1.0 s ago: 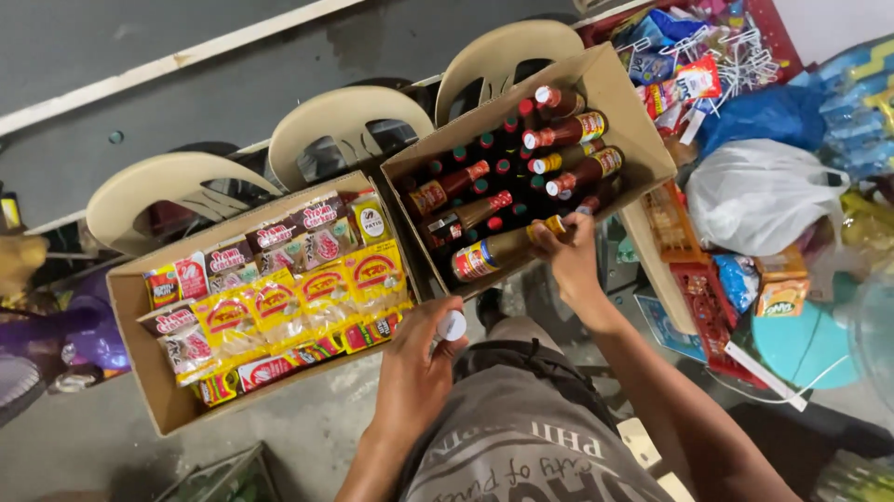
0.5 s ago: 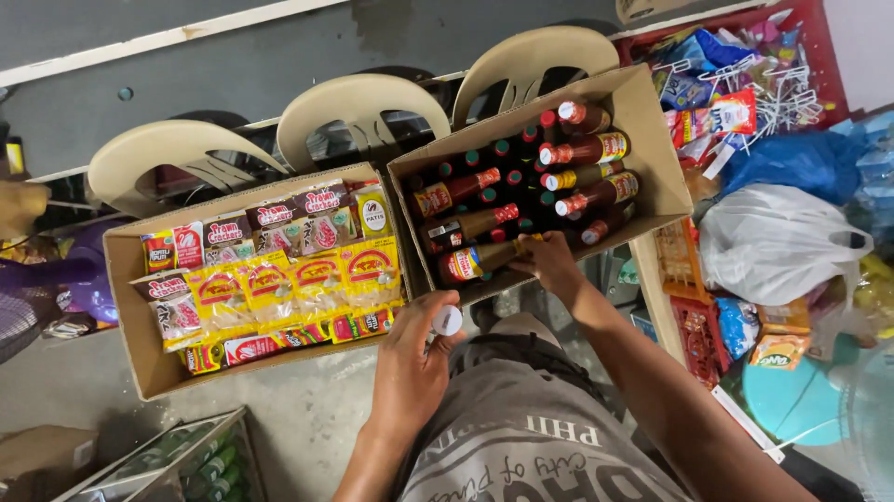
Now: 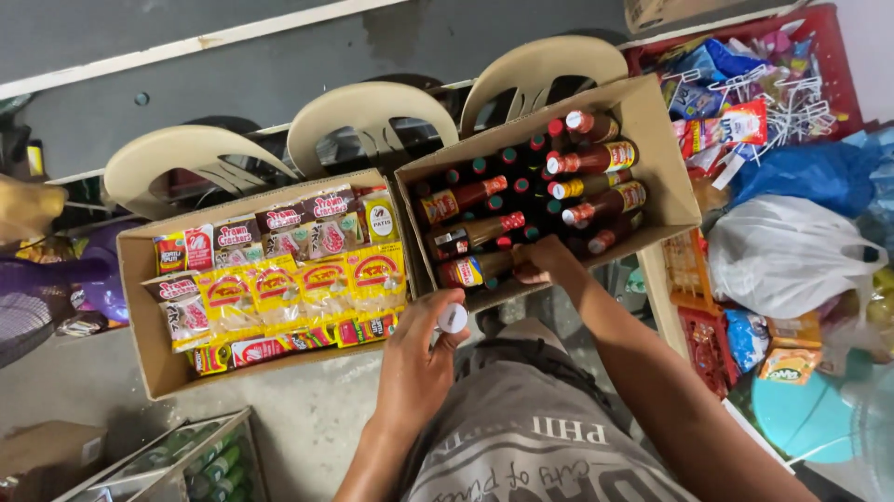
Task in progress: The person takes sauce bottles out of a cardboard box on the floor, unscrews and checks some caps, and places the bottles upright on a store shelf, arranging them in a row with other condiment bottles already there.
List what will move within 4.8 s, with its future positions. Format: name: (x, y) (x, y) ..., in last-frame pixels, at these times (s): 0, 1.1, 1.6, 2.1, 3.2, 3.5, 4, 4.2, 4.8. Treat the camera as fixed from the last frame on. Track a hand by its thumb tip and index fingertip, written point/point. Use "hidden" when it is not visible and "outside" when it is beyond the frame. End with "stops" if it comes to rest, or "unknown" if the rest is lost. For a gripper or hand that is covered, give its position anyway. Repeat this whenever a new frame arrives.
brown sauce bottle with red neck seal and white cap: (448, 323) (450, 186) (439, 179) (439, 176) (452, 171) stops
left hand: (461, 324)/(455, 290) (506, 178)/(507, 157) (485, 168)/(489, 141) (485, 168)/(488, 137) (484, 258)/(474, 224) (439, 296)/(422, 264) (358, 361)/(337, 330) (328, 375)/(305, 343) (337, 337)/(303, 320)
right hand: (513, 245)/(514, 249) (538, 258)/(545, 244) (540, 259)/(546, 248) (541, 255)/(547, 245) (527, 254)/(533, 241) (485, 269)/(492, 254) (414, 318)/(421, 301) (390, 325)/(398, 308) (371, 295)/(374, 277)

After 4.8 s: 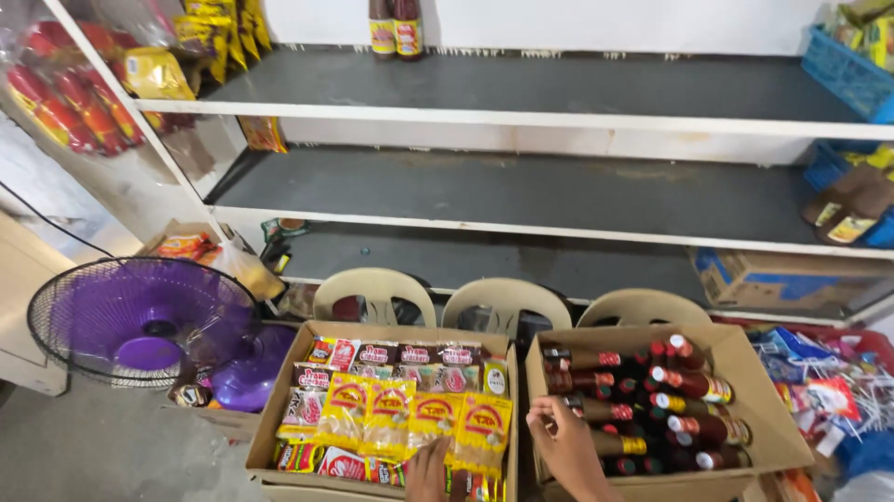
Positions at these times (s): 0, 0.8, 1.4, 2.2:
red ketchup bottle with yellow label: (408, 24) (408, 24) (408, 24) (391, 29)
left hand: (461, 466)/(442, 436) (358, 230)/(342, 196) (338, 59)/(331, 20) (370, 8)/outside
right hand: (530, 414)/(534, 402) (406, 193)/(412, 174) (360, 34)/outside outside

